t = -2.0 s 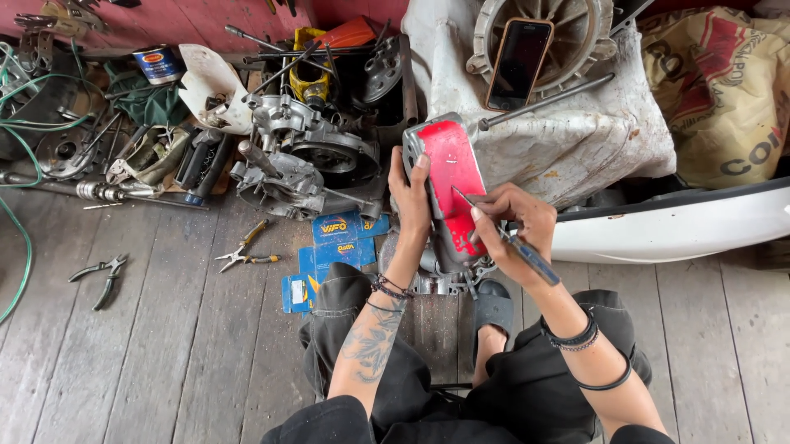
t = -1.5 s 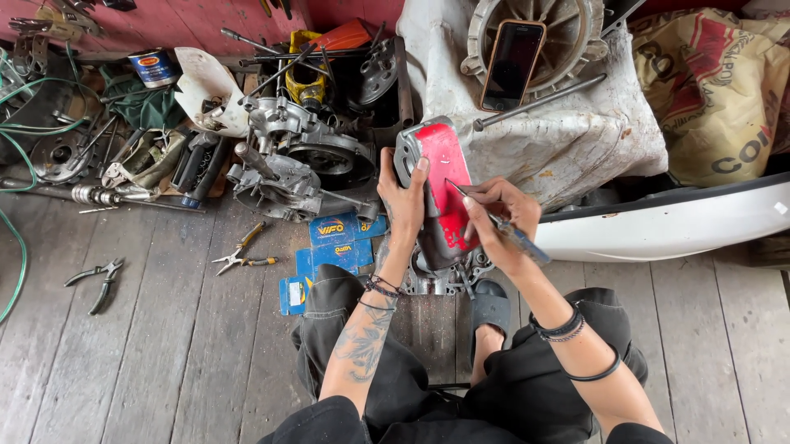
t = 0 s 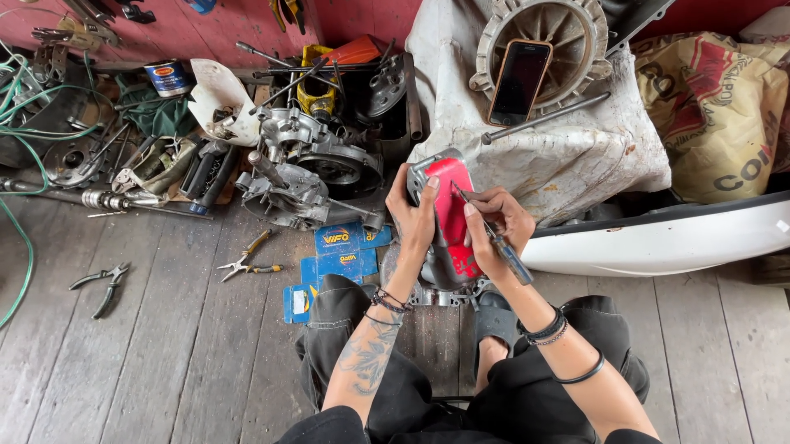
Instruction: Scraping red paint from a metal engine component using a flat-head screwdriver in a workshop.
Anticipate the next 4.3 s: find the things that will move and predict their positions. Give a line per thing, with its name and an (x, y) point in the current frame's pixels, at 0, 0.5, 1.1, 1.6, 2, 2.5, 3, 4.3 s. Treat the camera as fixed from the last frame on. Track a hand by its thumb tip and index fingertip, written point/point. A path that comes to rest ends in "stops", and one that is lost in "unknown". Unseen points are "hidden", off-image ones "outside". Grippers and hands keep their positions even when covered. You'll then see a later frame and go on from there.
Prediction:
flat-head screwdriver: (496, 239) (496, 249) (494, 242) (499, 236) (503, 244) (497, 242) (495, 246) (539, 240)
left hand: (439, 178)/(419, 167) (423, 174)/(421, 169) (428, 175)/(419, 174) (433, 178)/(426, 177) (421, 172)/(417, 175) (421, 176)/(417, 173) (421, 177)/(419, 177) (413, 177)/(430, 188)
right hand: (470, 204)/(473, 213) (470, 211)/(476, 222) (470, 203)/(476, 213) (477, 198)/(480, 208) (470, 208)/(477, 221) (468, 205)/(471, 220) (464, 208)/(468, 219) (530, 190)/(500, 197)

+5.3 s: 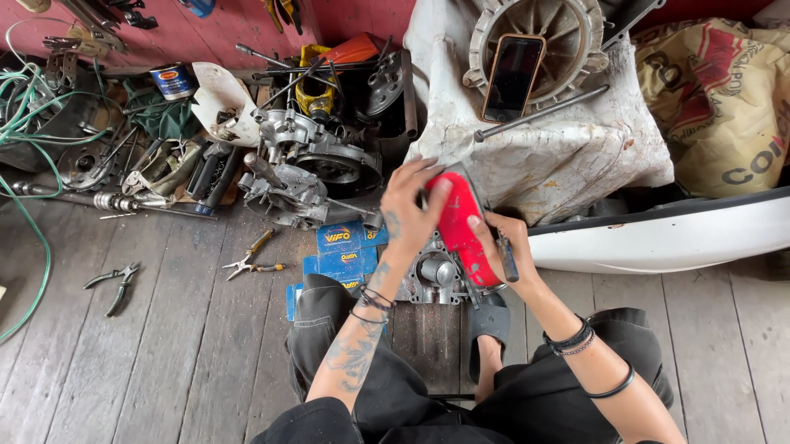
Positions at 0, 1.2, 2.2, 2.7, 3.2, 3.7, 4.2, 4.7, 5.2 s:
red-painted metal engine cover: (462, 227) (450, 220) (423, 220) (422, 217) (428, 218) (440, 225) (438, 222) (437, 222) (433, 216)
flat-head screwdriver: (502, 245) (503, 243) (505, 228) (488, 245) (481, 249) (478, 243) (476, 241) (480, 240) (481, 233)
left hand: (448, 180)/(443, 168) (434, 195)/(430, 167) (391, 177)/(405, 186) (399, 176)/(411, 185) (407, 170)/(410, 166) (421, 175)/(420, 170) (417, 175)/(415, 170) (416, 174)/(413, 173) (416, 172)/(403, 165)
right hand: (471, 219)/(478, 244) (467, 209)/(474, 240) (458, 206)/(451, 191) (450, 218)/(466, 227) (446, 216)/(462, 232) (449, 206)/(460, 226) (449, 204)/(461, 224) (453, 205)/(464, 223) (455, 197)/(465, 211)

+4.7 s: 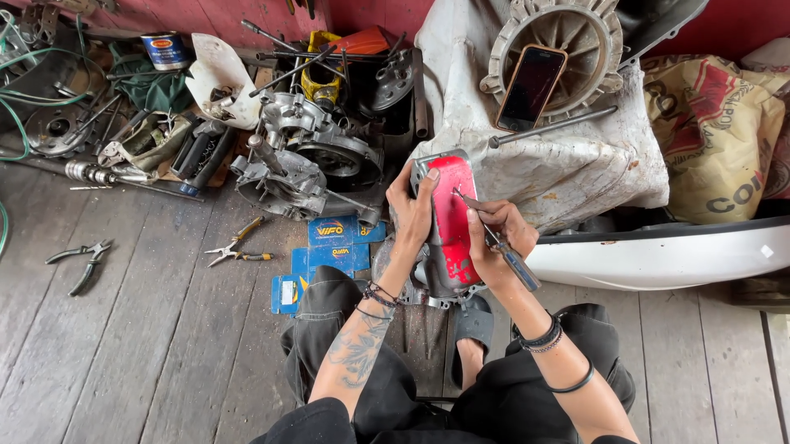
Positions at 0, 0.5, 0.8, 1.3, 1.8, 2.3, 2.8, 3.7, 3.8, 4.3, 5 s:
red-painted metal engine cover: (452, 222) (446, 216) (441, 216) (445, 219) (441, 216) (444, 214) (446, 212) (447, 212) (448, 212) (446, 212) (440, 211)
right hand: (476, 206)/(485, 225) (477, 199)/(486, 213) (469, 208)/(479, 221) (470, 199)/(479, 215) (465, 203)/(474, 215) (471, 203)/(477, 210) (466, 205)/(469, 204) (481, 215)/(466, 208) (481, 215)/(466, 205) (478, 214)/(465, 209) (467, 213)/(472, 223)

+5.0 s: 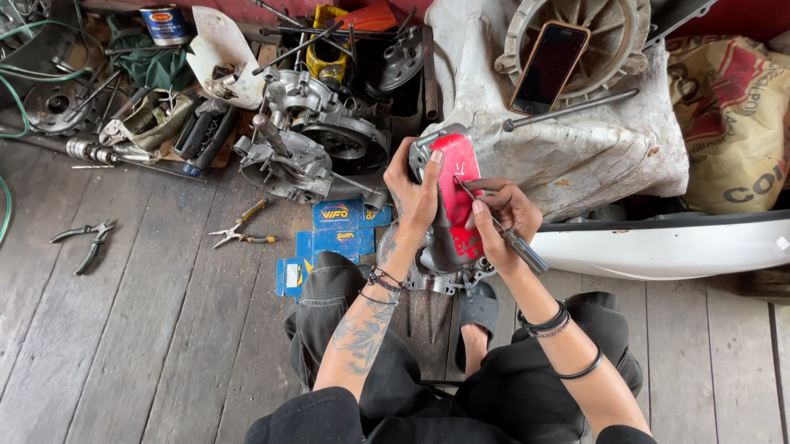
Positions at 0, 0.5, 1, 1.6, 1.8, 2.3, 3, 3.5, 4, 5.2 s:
red-painted metal engine cover: (452, 196) (442, 199) (445, 197) (446, 198) (443, 198) (447, 200) (445, 200) (446, 201) (446, 200) (459, 218)
left hand: (440, 151)/(431, 148) (432, 155)/(424, 154) (435, 154)/(424, 146) (437, 154)/(425, 153) (430, 153)/(422, 155) (438, 153)/(427, 158) (434, 153)/(424, 155) (435, 158)/(425, 158) (434, 160)/(427, 158) (462, 181)/(452, 152)
right hand: (481, 199)/(485, 209) (466, 194)/(467, 204) (481, 199)/(483, 211) (476, 193)/(477, 206) (467, 201)/(472, 214) (473, 198)/(477, 211) (477, 195)/(478, 204) (477, 194)/(479, 207) (477, 193)/(479, 206) (493, 179)/(489, 190)

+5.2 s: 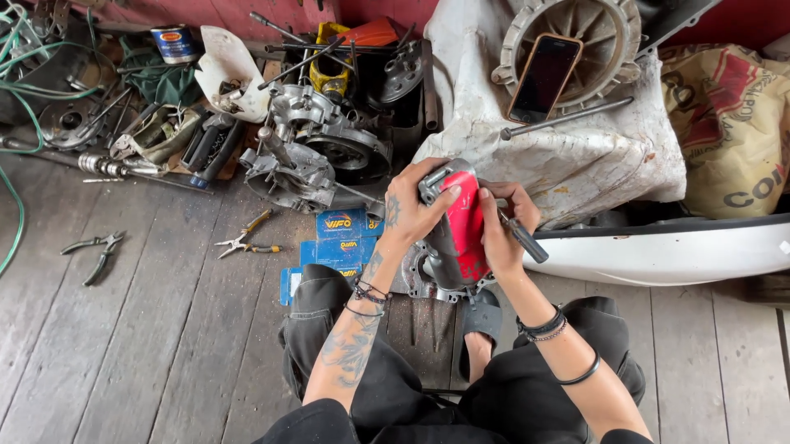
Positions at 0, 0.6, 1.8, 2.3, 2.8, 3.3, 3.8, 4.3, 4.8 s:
red-painted metal engine cover: (458, 224) (428, 205) (426, 209) (426, 211) (418, 203) (416, 204) stops
flat-head screwdriver: (510, 224) (511, 220) (483, 210) (483, 214) (473, 220) (472, 231) (470, 230) (468, 231) (462, 236)
left hand: (460, 188)/(450, 161) (393, 182)/(392, 158) (404, 197)/(404, 162) (403, 196)/(409, 168) (385, 185)/(391, 158) (388, 188)/(394, 160) (382, 188)/(388, 161) (383, 187)/(389, 160) (382, 183)/(380, 155)
right hand: (490, 186)/(488, 197) (488, 175)/(473, 177) (454, 182)/(460, 181) (451, 184)/(458, 178) (438, 192)/(445, 191) (432, 203)/(445, 213) (431, 199)/(442, 208) (436, 202)/(449, 210) (430, 205)/(438, 210)

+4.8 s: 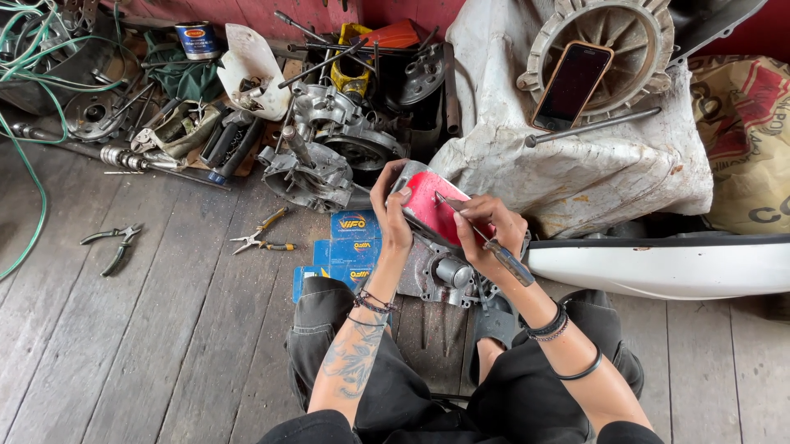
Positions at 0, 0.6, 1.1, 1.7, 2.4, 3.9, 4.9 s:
flat-head screwdriver: (490, 244) (481, 245) (485, 244) (503, 232) (504, 228) (491, 241) (489, 245)
left hand: (409, 187)/(407, 159) (407, 188)/(407, 164) (410, 188)/(411, 164) (431, 204)/(433, 176) (430, 202)/(433, 177) (394, 182)/(423, 171) (387, 179)/(418, 172)
right hand: (459, 211)/(467, 217) (453, 208)/(460, 220) (454, 208)/(463, 219) (472, 193)/(478, 201) (472, 192)/(478, 197) (456, 213)/(461, 206) (460, 219)/(463, 225)

